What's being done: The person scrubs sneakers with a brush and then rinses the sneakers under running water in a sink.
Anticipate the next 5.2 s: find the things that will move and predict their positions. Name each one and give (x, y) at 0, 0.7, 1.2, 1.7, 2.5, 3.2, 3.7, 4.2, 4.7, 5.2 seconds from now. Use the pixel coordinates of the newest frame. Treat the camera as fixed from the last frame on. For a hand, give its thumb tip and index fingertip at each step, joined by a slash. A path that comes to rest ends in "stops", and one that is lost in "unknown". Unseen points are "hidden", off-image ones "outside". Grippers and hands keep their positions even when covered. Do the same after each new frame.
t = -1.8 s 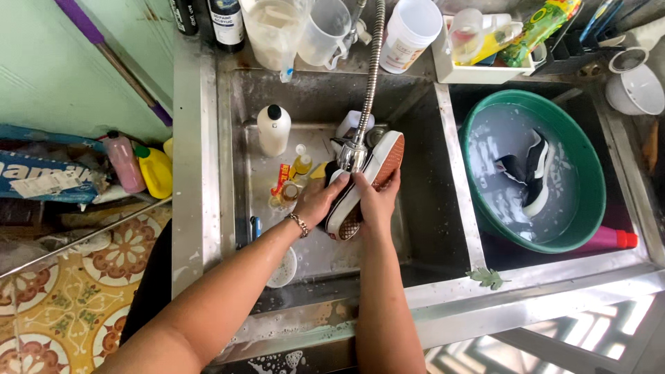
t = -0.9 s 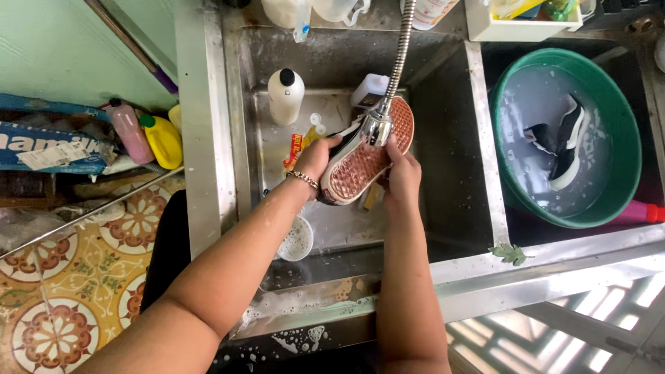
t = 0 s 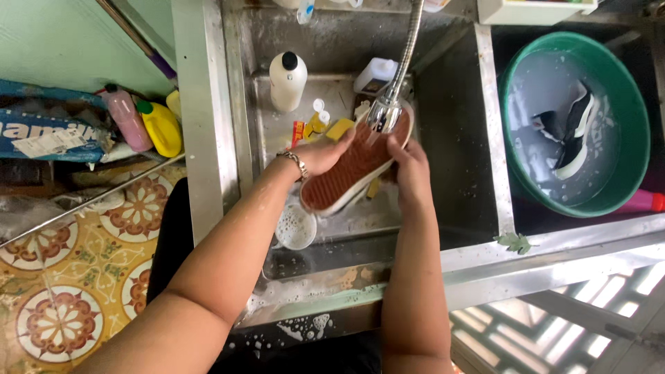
black and white sneaker: (357, 161) (360, 156) (378, 144) (378, 145) (381, 149) (378, 161) (417, 151) (434, 147) (384, 177) (354, 200)
left hand: (351, 133)/(338, 162) (345, 136)/(341, 149) (362, 127)/(356, 128) (361, 129)/(358, 112) (372, 157)/(372, 125) (375, 175)/(369, 160) (383, 142)/(383, 141) (421, 113)/(415, 117) (368, 179)/(371, 154) (344, 207)/(334, 182)
right hand: (391, 140)/(390, 145) (400, 136)/(395, 143) (423, 141)/(413, 143) (416, 131)/(404, 140) (422, 124)/(397, 136) (425, 113)/(392, 129) (458, 113)/(471, 136) (476, 121)/(496, 146) (429, 122)/(411, 137) (356, 174)/(381, 170)

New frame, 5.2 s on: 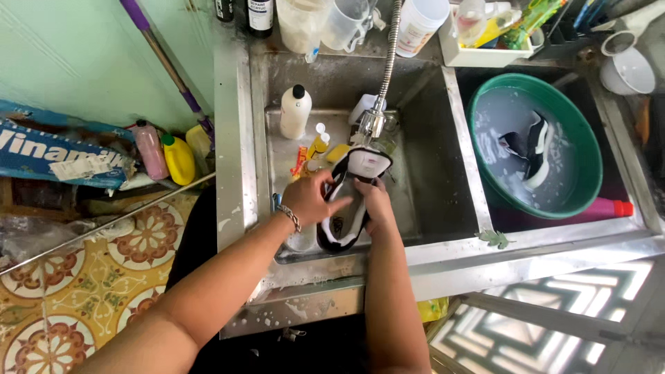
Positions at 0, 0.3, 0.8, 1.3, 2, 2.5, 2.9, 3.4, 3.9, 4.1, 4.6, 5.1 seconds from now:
black and white sneaker: (350, 197) (345, 192) (349, 189) (346, 204) (351, 195) (354, 190) (350, 197) (352, 192) (354, 188) (355, 186) (355, 183) (358, 179)
left hand: (342, 201)/(333, 183) (367, 170)/(350, 152) (384, 150)/(372, 147) (378, 155)/(371, 143) (375, 138)/(374, 150) (375, 142)/(376, 141) (374, 139)/(374, 152) (374, 142)/(374, 142) (375, 137)/(375, 136) (369, 120)/(372, 134) (362, 129)/(363, 117) (361, 116)/(357, 128)
right hand: (351, 172)/(373, 175) (348, 189)/(368, 171) (349, 172)/(373, 170) (347, 184)/(365, 178) (356, 182)/(373, 170) (361, 180)/(373, 167) (358, 183)/(373, 169) (354, 176)/(374, 165) (334, 184)/(366, 162) (342, 159)/(369, 158) (354, 134)/(364, 158) (369, 147)/(386, 165)

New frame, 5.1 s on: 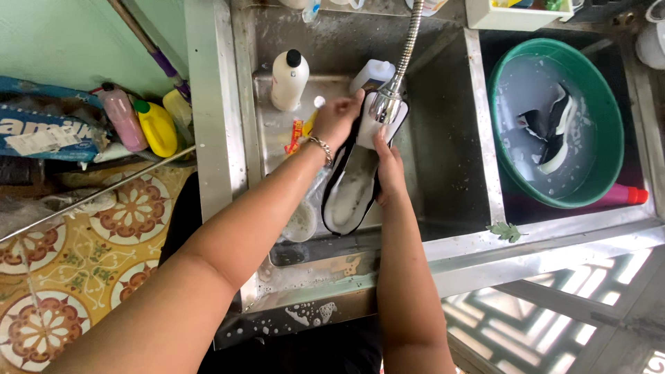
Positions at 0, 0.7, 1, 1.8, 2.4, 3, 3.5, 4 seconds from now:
black and white sneaker: (361, 164) (357, 156) (357, 155) (357, 154) (368, 148) (383, 141) (411, 135) (413, 132)
left hand: (367, 91)/(361, 103) (362, 80)/(357, 100) (359, 79)/(357, 99) (361, 80)/(358, 99) (361, 119)/(378, 97) (385, 137)/(379, 117) (372, 124)/(366, 135) (393, 128)/(377, 124)
right hand: (376, 130)/(392, 148) (374, 122)/(389, 140) (374, 125)/(385, 138) (375, 119)/(386, 135) (386, 112)/(392, 122) (407, 101)/(402, 119) (449, 108)/(436, 126) (455, 107)/(436, 127)

